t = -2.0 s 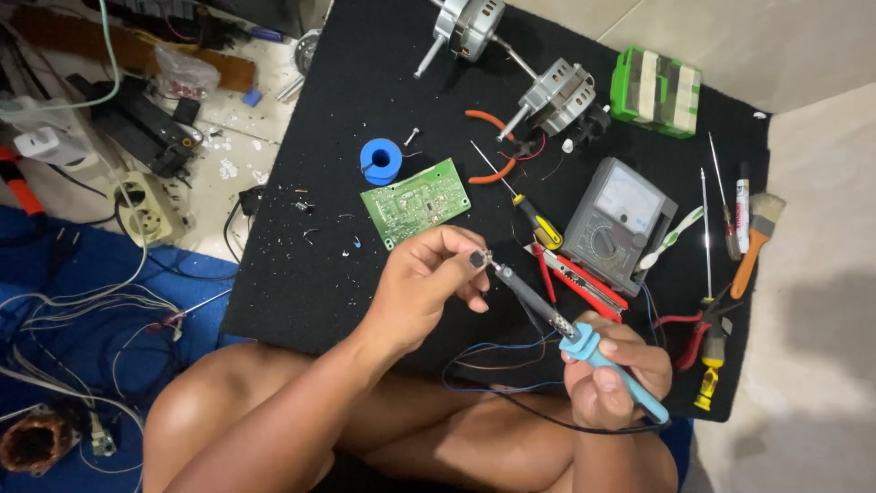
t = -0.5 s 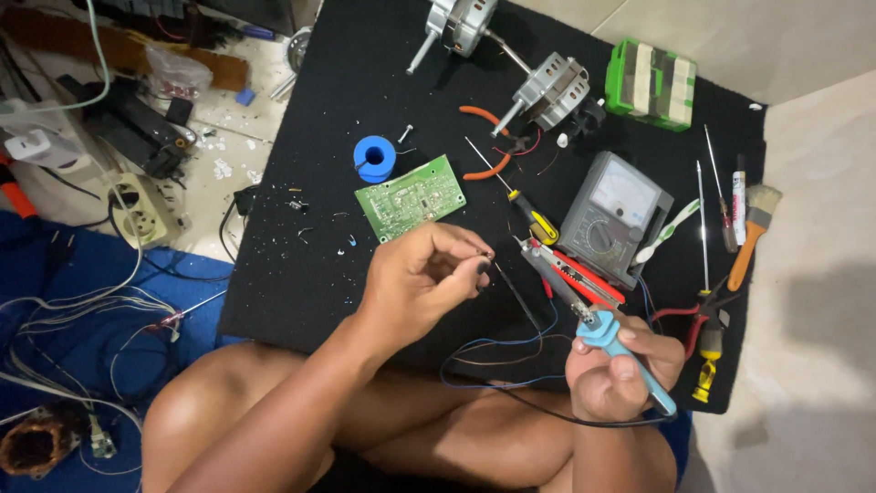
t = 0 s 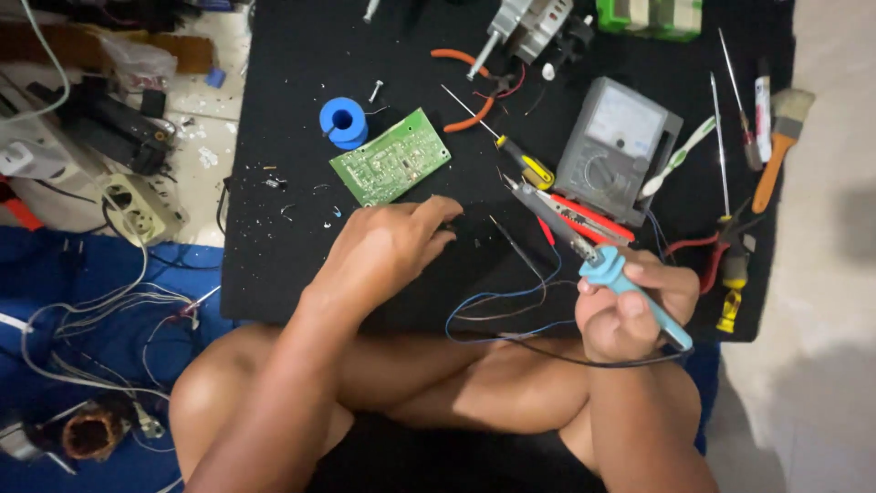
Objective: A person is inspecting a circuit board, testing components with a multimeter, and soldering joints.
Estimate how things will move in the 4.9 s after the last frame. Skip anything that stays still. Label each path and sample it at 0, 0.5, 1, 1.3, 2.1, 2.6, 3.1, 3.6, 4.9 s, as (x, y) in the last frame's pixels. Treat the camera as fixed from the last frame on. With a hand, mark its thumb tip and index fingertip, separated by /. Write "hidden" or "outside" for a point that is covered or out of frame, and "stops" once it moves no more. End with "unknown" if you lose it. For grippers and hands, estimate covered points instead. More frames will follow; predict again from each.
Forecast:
light blue soldering iron: (602, 266) (626, 269) (502, 310) outside (176, 71) (181, 66) (165, 92) hidden hidden
red multimeter probe: (546, 230) (546, 230) (546, 230) (546, 230) (546, 230) (546, 230) (546, 230) (546, 230) (524, 213)
black multimeter probe: (517, 249) (517, 249) (517, 249) (517, 249) (517, 249) (517, 249) (517, 249) (481, 231) hidden
tiny electronic component: (468, 236) (482, 265) hidden hidden hidden hidden hidden hidden hidden
left hand: (442, 236)/(446, 212) (391, 192)/(385, 185) (540, 418)/(524, 390) (42, 405)/(39, 407) (191, 120)/(180, 123) (181, 125)/(178, 119) (102, 82)/(112, 75) (392, 316)/(387, 312) (408, 235)/(401, 224)
right hand: (635, 293)/(634, 279) (658, 309)/(665, 284) (490, 372)/(499, 330) (549, 315)/(598, 287) (548, 225)/(582, 207) (545, 223)/(578, 207) (548, 203)/(576, 200) (475, 243)/(487, 234) (512, 246)/(530, 228)

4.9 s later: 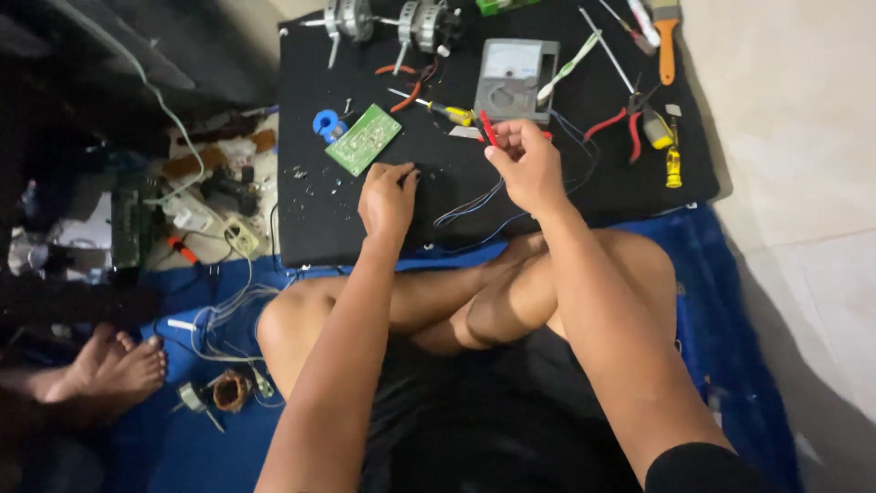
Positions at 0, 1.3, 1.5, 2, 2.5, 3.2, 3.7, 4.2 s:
red multimeter probe: (487, 129) (481, 120) (480, 119) (461, 141) (460, 177) (458, 164) (456, 154) (466, 138)
black multimeter probe: hidden (472, 128) (472, 126) (455, 131) (456, 167) (458, 212) (490, 184) (494, 170)
left hand: (416, 176)/(410, 172) (422, 180)/(422, 176) (420, 181)/(419, 177) (405, 173)/(409, 166) (445, 173)/(443, 164) (427, 171)/(421, 156) (418, 156)/(408, 133) (426, 181)/(428, 175)
right hand: (486, 154)/(496, 137) (483, 145)/(490, 129) (482, 144)/(489, 129) (468, 163)/(465, 150) (464, 189)/(469, 176) (456, 138)/(449, 132) (443, 166)/(447, 138) (449, 149)/(450, 122)

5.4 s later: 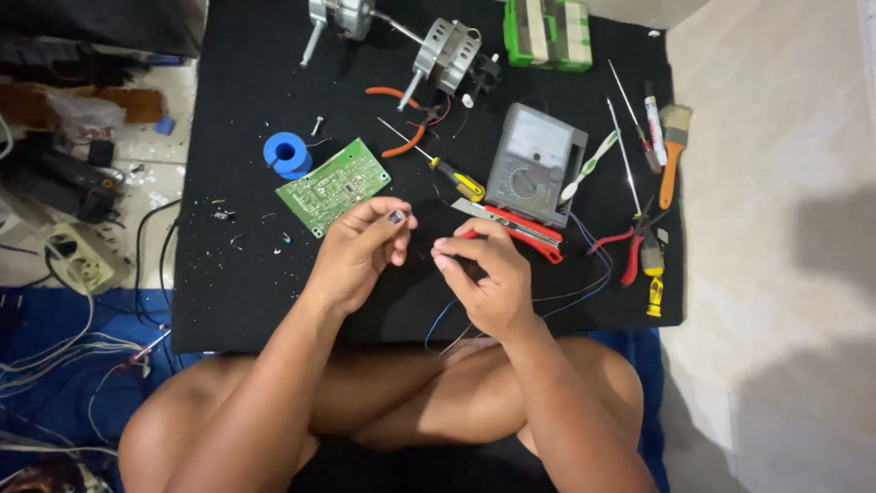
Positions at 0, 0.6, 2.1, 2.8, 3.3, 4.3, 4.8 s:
black multimeter probe: (468, 267) (475, 263) (471, 251) stops
tiny electronic component: (408, 216) (413, 219) (433, 229) stops
left hand: (399, 213)/(406, 204) (406, 217)/(411, 209) (428, 222)/(434, 227) (431, 223)/(440, 226) (433, 225)/(439, 229) (425, 219)/(430, 220) (428, 227)/(432, 219)
right hand: (440, 256)/(438, 244) (446, 250)/(443, 240) (450, 242)/(453, 223) stops

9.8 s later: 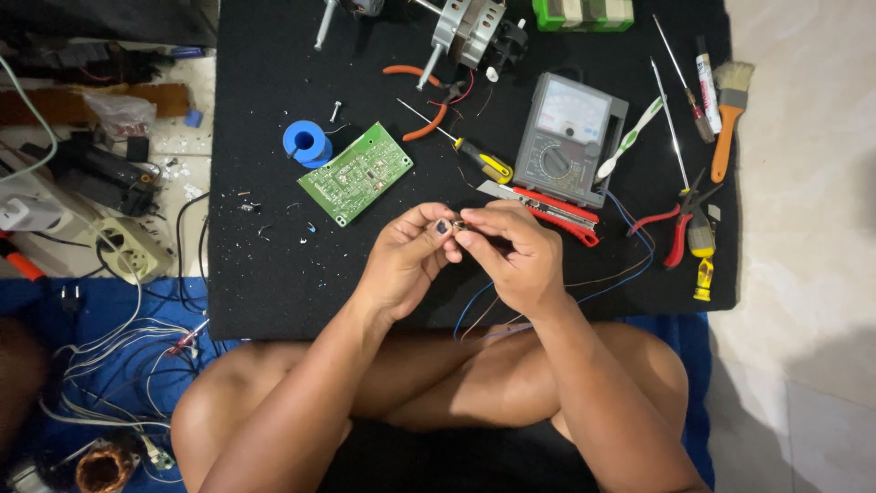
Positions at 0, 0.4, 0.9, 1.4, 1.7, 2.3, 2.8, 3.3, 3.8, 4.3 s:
red multimeter probe: (467, 223) (468, 223) (466, 223) (475, 224) (509, 229) (511, 237) (521, 250) (515, 246) (506, 205) (503, 221)
black multimeter probe: (491, 240) (492, 240) (491, 239) (497, 244) (530, 254) (529, 261) (534, 275) (529, 263) (511, 235) (515, 243)
tiny electronic component: (453, 225) (454, 224) (452, 224) (440, 216) hidden hidden hidden hidden (437, 213) (445, 221)
left hand: (445, 223)/(451, 214) (444, 223)/(451, 214) (444, 223)/(450, 214) (430, 213)/(434, 203) (363, 226)/(365, 219) (324, 250)/(338, 234) (432, 261)/(442, 251) (412, 234)/(414, 230) (430, 213)/(431, 201) (441, 225)/(440, 213)
right hand: (466, 229)/(468, 216) (464, 229)/(466, 216) (463, 229)/(465, 218) (466, 234)/(470, 213) (494, 239)/(502, 223) (496, 248)/(504, 231) (501, 263)/(516, 237) (499, 247)/(506, 236) (479, 222)/(478, 208) (486, 231)/(485, 219)

